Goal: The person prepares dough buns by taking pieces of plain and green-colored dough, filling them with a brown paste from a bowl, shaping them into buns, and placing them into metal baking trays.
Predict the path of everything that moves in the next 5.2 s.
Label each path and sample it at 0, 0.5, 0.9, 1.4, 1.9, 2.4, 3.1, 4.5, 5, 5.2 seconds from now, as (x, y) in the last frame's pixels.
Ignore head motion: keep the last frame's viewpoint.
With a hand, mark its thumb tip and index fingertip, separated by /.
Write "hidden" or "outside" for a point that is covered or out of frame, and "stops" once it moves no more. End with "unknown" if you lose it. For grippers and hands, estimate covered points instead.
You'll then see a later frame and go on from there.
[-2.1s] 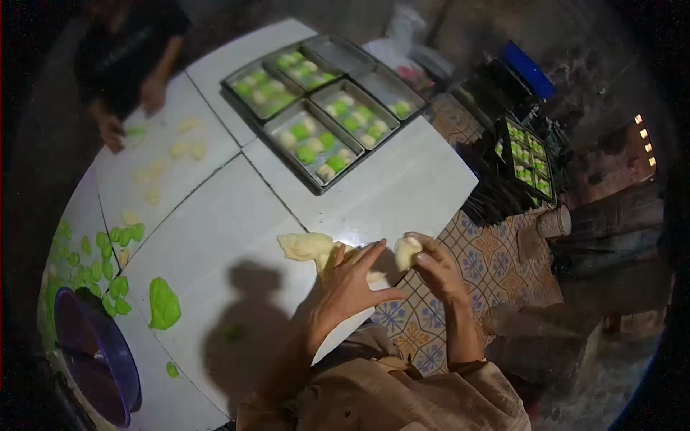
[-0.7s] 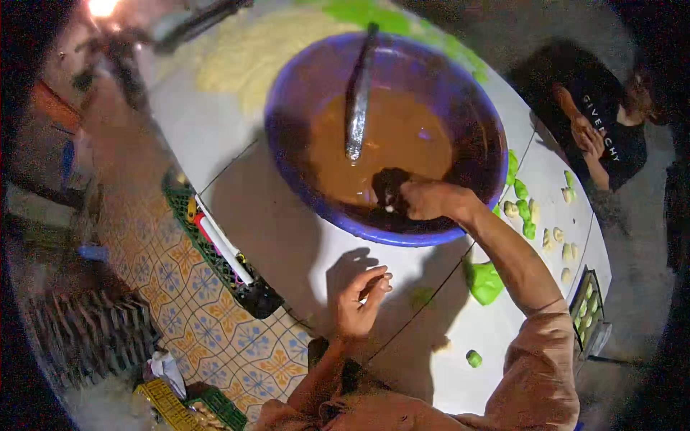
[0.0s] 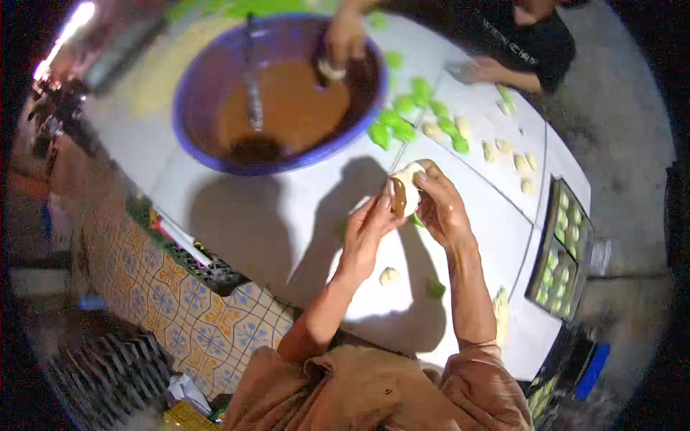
plain dough piece: (406, 191) (455, 243) (465, 252) (454, 266) (444, 276) stops
left hand: (384, 198)/(396, 191) (460, 238)/(456, 228) (465, 244)/(466, 238) (461, 258)/(460, 254) (402, 238)/(396, 225) (412, 193)/(410, 176) (423, 197)/(417, 191) (442, 208)/(442, 205) (466, 226)/(456, 199) (449, 215)/(448, 207)
right hand: (417, 176)/(407, 164) (459, 242)/(455, 238) (465, 260)/(467, 249) (459, 266)/(471, 252) (459, 259)/(459, 255) (421, 189)/(420, 176) (433, 193)/(431, 188) (459, 210)/(456, 204) (479, 208)/(468, 195) (458, 209)/(457, 204)

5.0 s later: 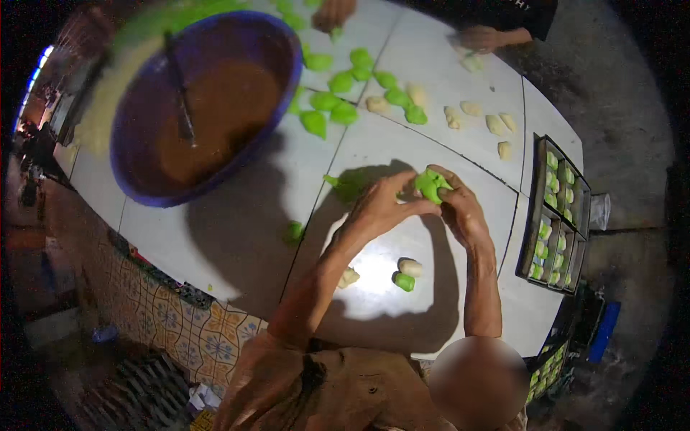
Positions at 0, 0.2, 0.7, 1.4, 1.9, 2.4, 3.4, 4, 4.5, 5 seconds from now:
plain dough piece: (410, 266) (410, 266) (410, 266) (410, 266) (410, 266) (410, 266) (410, 266) (410, 266) (466, 269) (511, 269)
green dough piece: (431, 185) (418, 193) (334, 203) (227, 163) (232, 133) (374, 206) (421, 254) (417, 249) (410, 253) (521, 267)
small green dough bun: (404, 281) (404, 281) (404, 281) (404, 281) (404, 281) (404, 281) (404, 281) (404, 281) (402, 280) (506, 269)
left hand: (425, 208)/(414, 177) (403, 198)/(403, 188) (379, 207)/(325, 149) (266, 221)/(269, 208) (256, 203)/(266, 187) (353, 205)/(358, 196) (421, 244)/(431, 233) (405, 227)/(400, 211) (403, 289)/(406, 238) (504, 279)/(529, 238)
right hand: (439, 185)/(426, 169) (414, 189)/(413, 182) (325, 186)/(324, 174) (239, 161)/(240, 158) (213, 111)/(219, 116) (373, 225)/(379, 190) (417, 248)/(432, 240) (425, 253)/(423, 245) (408, 258)/(413, 242) (521, 268)/(518, 261)

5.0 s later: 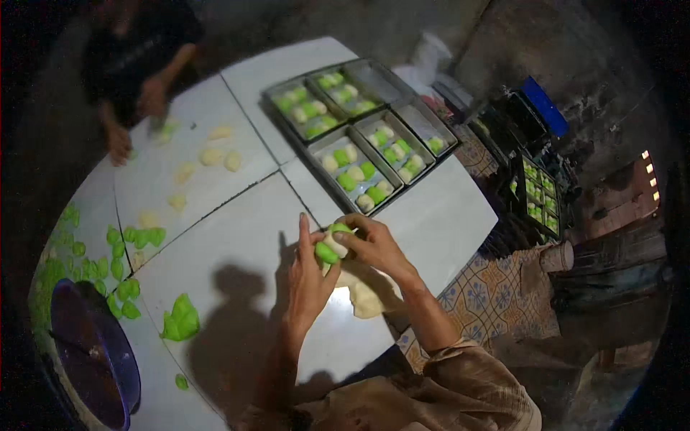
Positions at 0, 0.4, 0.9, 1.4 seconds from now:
plain dough piece: (335, 245) (432, 121) hidden hidden
green dough piece: (341, 232) (437, 116) hidden hidden
small green dough bun: (327, 253) (426, 123) hidden hidden
left hand: (339, 259)/(304, 213) (426, 130)/(423, 95) (419, 139)/(417, 122) (335, 257)/(328, 243)
right hand: (341, 233)/(341, 225) (435, 114)/(434, 119) (427, 124)/(434, 123) (414, 261)/(409, 252)

